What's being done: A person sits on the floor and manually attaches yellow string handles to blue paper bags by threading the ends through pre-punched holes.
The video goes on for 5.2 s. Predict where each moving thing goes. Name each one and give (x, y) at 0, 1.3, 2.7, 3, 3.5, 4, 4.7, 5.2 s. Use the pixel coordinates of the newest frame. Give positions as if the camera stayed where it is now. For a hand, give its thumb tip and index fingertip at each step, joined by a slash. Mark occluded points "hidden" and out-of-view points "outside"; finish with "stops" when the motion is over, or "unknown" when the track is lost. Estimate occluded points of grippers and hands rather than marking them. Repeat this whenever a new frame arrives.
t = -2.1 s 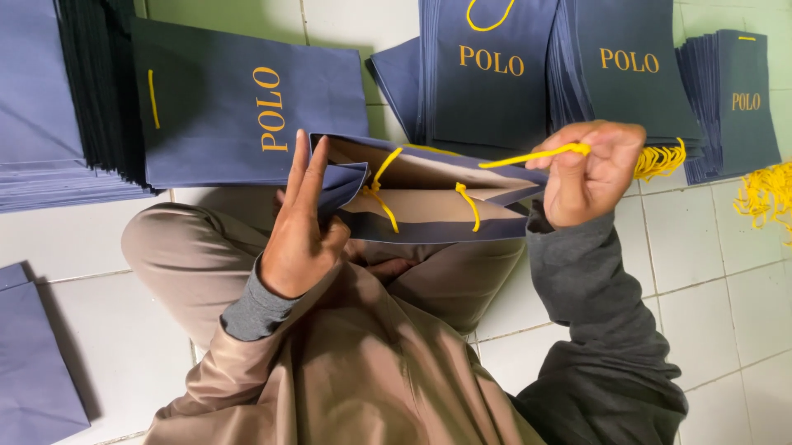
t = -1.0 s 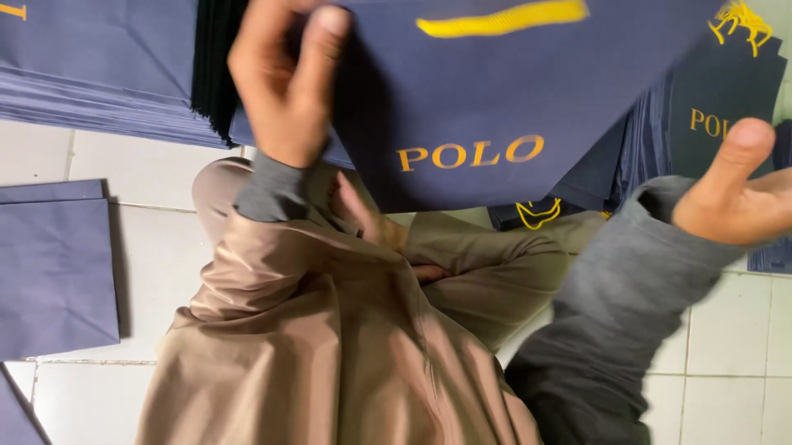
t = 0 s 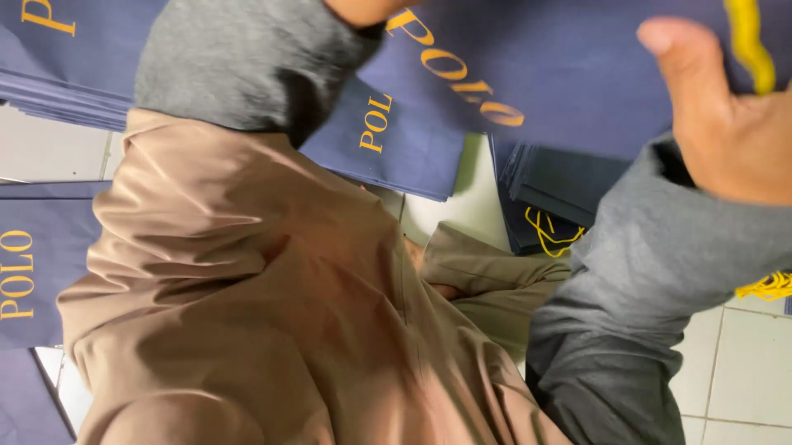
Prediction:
blue POLO paper bag with yellow handles: (544, 56) (368, 111) (383, 112) stops
blue POLO paper bag with yellow handles: (612, 123) (612, 123) (524, 161) (493, 188) (509, 232) (517, 249) (526, 255) (522, 259)
left hand: outside (285, 125)/(260, 96) (485, 130)/(487, 115) (423, 183)/(424, 163) (456, 219)/(449, 194) (475, 250)/(471, 250) (484, 258)/(474, 264) (477, 250)/(471, 263)
right hand: outside/(727, 92) (447, 135)/(470, 127) (514, 239)/(525, 220) (617, 165)/(668, 139) (613, 252)/(606, 258) (566, 288)/(573, 276) (579, 258)/(582, 246) (577, 298)/(559, 294)

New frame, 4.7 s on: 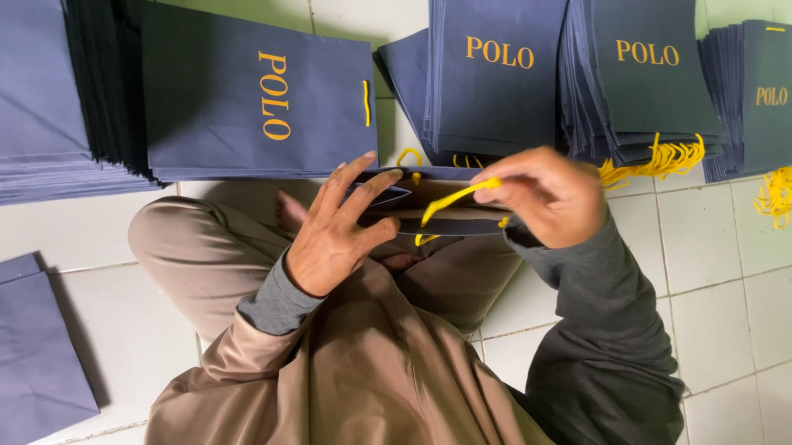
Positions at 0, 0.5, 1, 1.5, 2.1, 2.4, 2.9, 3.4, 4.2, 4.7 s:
blue POLO paper bag with yellow handles: (448, 204) (454, 207) (452, 215) (447, 211) (449, 205) (452, 201) (460, 196) (438, 198) (396, 209) (351, 58)
left hand: (394, 218)/(389, 227) (389, 213)/(388, 228) (388, 215)/(392, 237) (370, 203)/(392, 230) (372, 205)/(390, 235) (372, 208)/(395, 236) (372, 203)/(386, 219) (380, 205)/(386, 218) (382, 209)/(386, 194) (155, 166)/(147, 125)
right hand: (487, 191)/(486, 178) (504, 231)/(488, 232) (477, 196)/(473, 190) (434, 194)/(428, 191) (500, 170)/(489, 171) (489, 155)/(493, 157) (549, 171)/(557, 157) (475, 194)/(469, 184) (458, 195)/(442, 165) (591, 30)/(620, 13)

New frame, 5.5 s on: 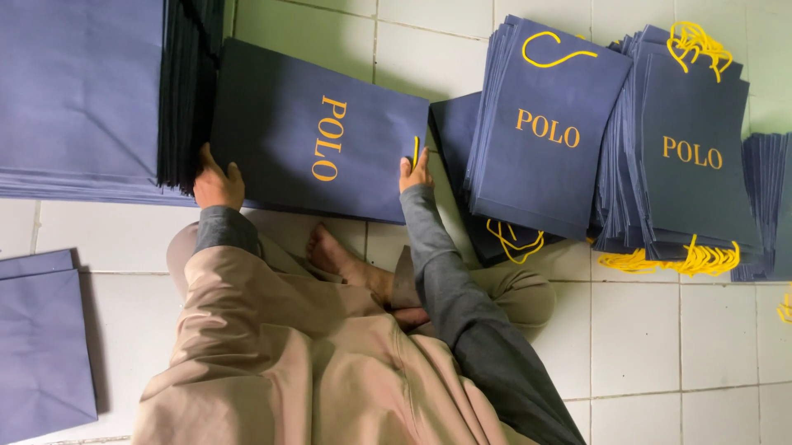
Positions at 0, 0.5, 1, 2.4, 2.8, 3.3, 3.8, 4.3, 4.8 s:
blue POLO paper bag with yellow handles: (322, 133) (343, 139) stops
blue POLO paper bag with yellow handles: (548, 127) (548, 127) (548, 127) (504, 215) (505, 248) (496, 245) (496, 249) stops
left hand: (235, 167)/(205, 143) (295, 166)/(275, 129) (449, 185)/(433, 171) (443, 199)/(441, 186) (413, 220)/(409, 218) (394, 223)/(390, 217) (432, 259)/(451, 248) (437, 265)/(441, 262) (430, 253)/(432, 251)
right hand: (405, 158)/(427, 147) (458, 171)/(481, 150) (475, 207)/(483, 188) (555, 234)/(575, 234) (613, 273)/(694, 273) (551, 267)/(566, 255) (530, 276)/(521, 271) (456, 261)/(455, 250) (541, 244)/(543, 234)

